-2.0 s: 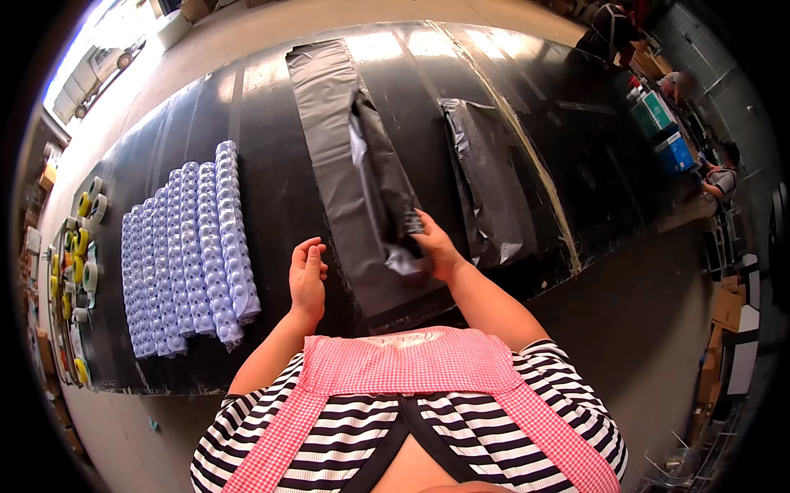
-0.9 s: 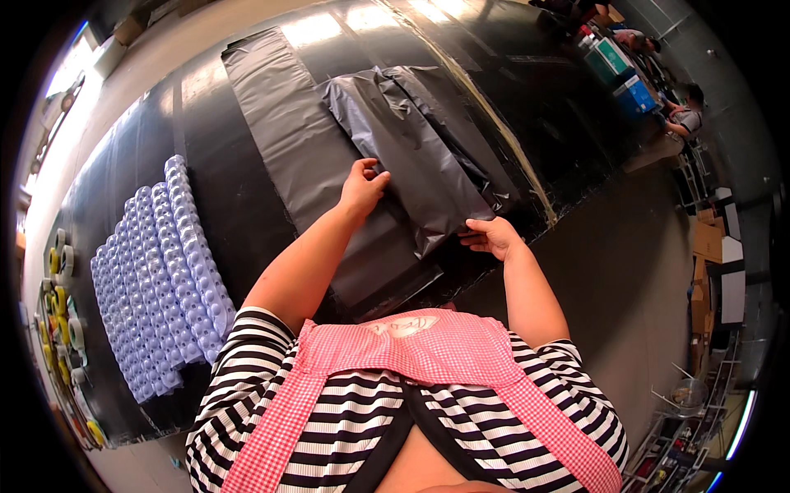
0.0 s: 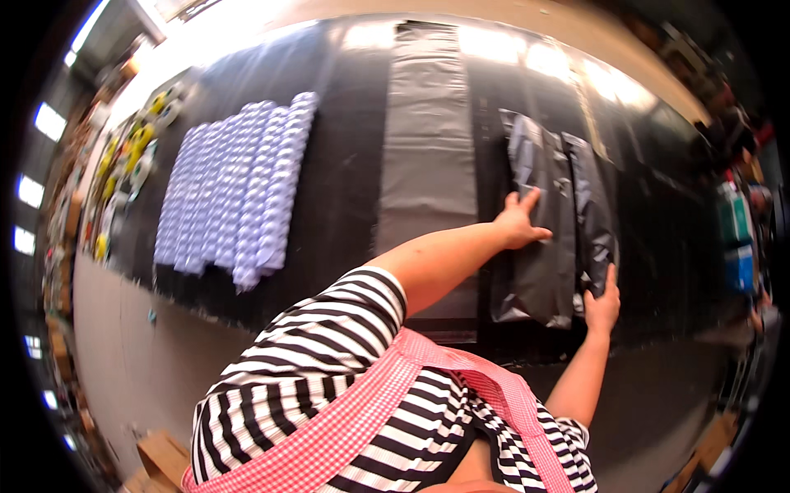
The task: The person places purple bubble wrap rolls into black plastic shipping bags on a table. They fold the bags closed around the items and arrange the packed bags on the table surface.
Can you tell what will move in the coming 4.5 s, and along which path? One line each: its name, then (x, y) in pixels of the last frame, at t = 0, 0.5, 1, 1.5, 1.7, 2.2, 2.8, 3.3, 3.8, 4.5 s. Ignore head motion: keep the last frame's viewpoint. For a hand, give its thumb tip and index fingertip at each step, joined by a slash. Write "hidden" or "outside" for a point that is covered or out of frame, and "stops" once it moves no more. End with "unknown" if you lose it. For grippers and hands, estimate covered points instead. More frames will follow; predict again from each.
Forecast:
packed black shipping bag: (592, 216) (591, 233) stops
purple bubble wrap roll: (285, 181) (287, 168) (337, 206) (354, 195) (363, 192) (424, 292) (429, 329) (422, 333) (444, 328) (460, 366)
long black shipping bag: (428, 166) (428, 166) (428, 166) (428, 166) (428, 166) (428, 166) (428, 166) (428, 166) (428, 166) (419, 204)
left hand: (546, 238)/(533, 190) (291, 225)/(270, 189) (328, 217)/(346, 207) (360, 261)/(369, 215) (359, 272)/(367, 210) (333, 257)/(302, 207) (315, 263)/(321, 235) (309, 249)/(320, 233) (451, 219)/(440, 206) (414, 306)/(417, 303)
right hand: (590, 293)/(613, 265) (471, 281)/(478, 248) (380, 254)/(374, 245) (353, 313)/(394, 263) (388, 335)/(414, 282) (522, 388)/(531, 373) (543, 386)/(539, 378) (523, 389)/(519, 392) (444, 420)/(454, 364) (432, 434)/(472, 400)

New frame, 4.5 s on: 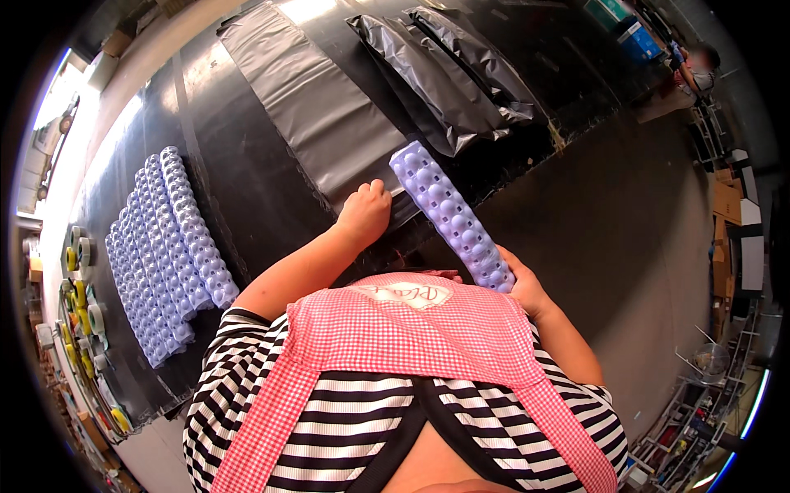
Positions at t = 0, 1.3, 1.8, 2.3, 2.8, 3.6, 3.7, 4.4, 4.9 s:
purple bubble wrap roll: (452, 217) (388, 198) hidden hidden hidden hidden hidden hidden hidden
long black shipping bag: (318, 111) (344, 125) (326, 131) (300, 127) (280, 120) (310, 111) (313, 124) (360, 164) (353, 158)
left hand: (378, 210)/(379, 206) (348, 194)/(335, 157) (364, 222)/(351, 193) (378, 287)/(384, 270) (355, 256)/(356, 241) (364, 256)/(362, 243) (382, 275)/(383, 265) (431, 286)/(423, 279) (312, 137)/(283, 138)
right hand: (482, 298)/(488, 247) (427, 268)/(415, 215) (387, 202)/(368, 166) (402, 261)/(389, 258) (377, 197)/(364, 190) (394, 206)/(380, 204) (434, 229)/(415, 222) (468, 253)/(462, 251) (466, 268)/(453, 266)

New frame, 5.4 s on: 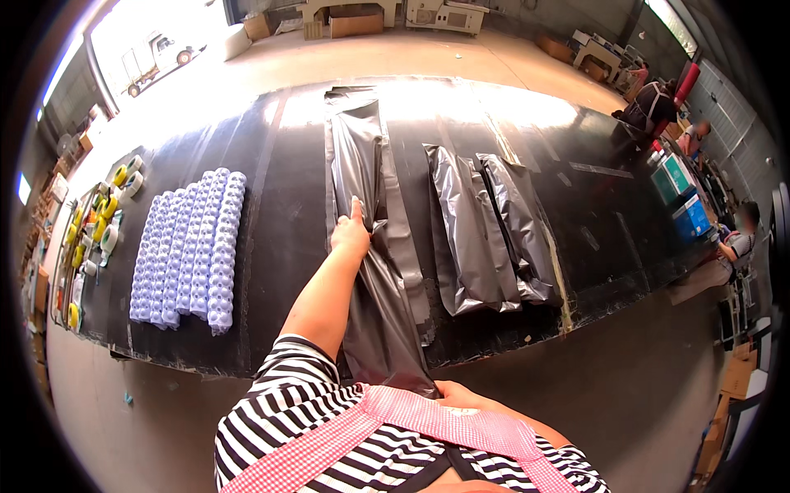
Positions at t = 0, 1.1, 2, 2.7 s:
long black shipping bag: (373, 246) (386, 298) (388, 326) (385, 318)
left hand: (366, 231)/(355, 199) (373, 403)/(373, 395) (441, 413)/(440, 404) (255, 480)/(254, 474)
right hand: (422, 405)/(416, 393) (437, 403)/(439, 401) (445, 409)/(441, 407) (447, 412)/(441, 410)

